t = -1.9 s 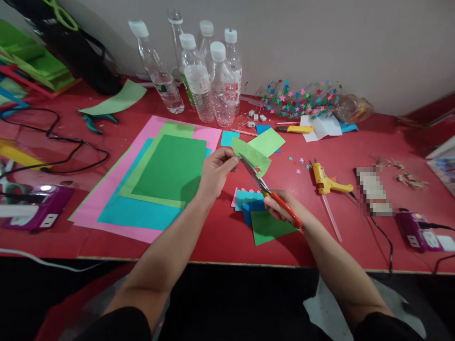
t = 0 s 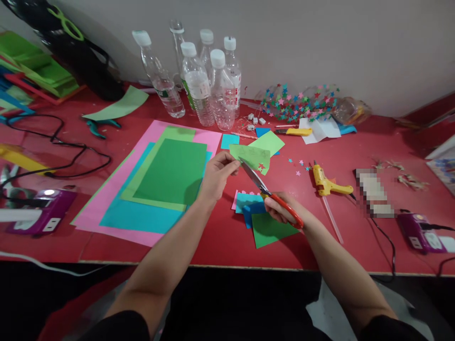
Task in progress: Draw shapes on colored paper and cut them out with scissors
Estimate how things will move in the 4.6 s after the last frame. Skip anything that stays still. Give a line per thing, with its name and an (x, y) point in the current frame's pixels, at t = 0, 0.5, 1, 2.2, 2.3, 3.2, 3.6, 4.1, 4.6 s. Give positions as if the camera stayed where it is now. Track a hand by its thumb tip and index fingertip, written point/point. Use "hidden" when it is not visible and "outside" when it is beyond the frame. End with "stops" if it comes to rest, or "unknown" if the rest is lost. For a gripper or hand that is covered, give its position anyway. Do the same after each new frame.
light green paper piece with drawn shapes: (251, 157) (250, 153) (250, 152) (250, 151) (250, 151) (253, 162) (253, 160) (233, 152) (246, 168)
left hand: (240, 162)/(235, 165) (242, 163)/(238, 163) (243, 165)/(241, 164) (244, 165)/(243, 163) (244, 165)/(243, 162) (237, 161)/(234, 163) (243, 161)/(236, 163) (221, 153)/(222, 161) (235, 164)/(231, 170)
right hand: (262, 200)/(269, 211) (261, 202)/(268, 211) (261, 201)/(269, 211) (258, 200)/(268, 210) (259, 199)/(268, 210) (260, 199)/(268, 210) (259, 199)/(264, 212) (258, 212)/(266, 218) (266, 201)/(274, 212)

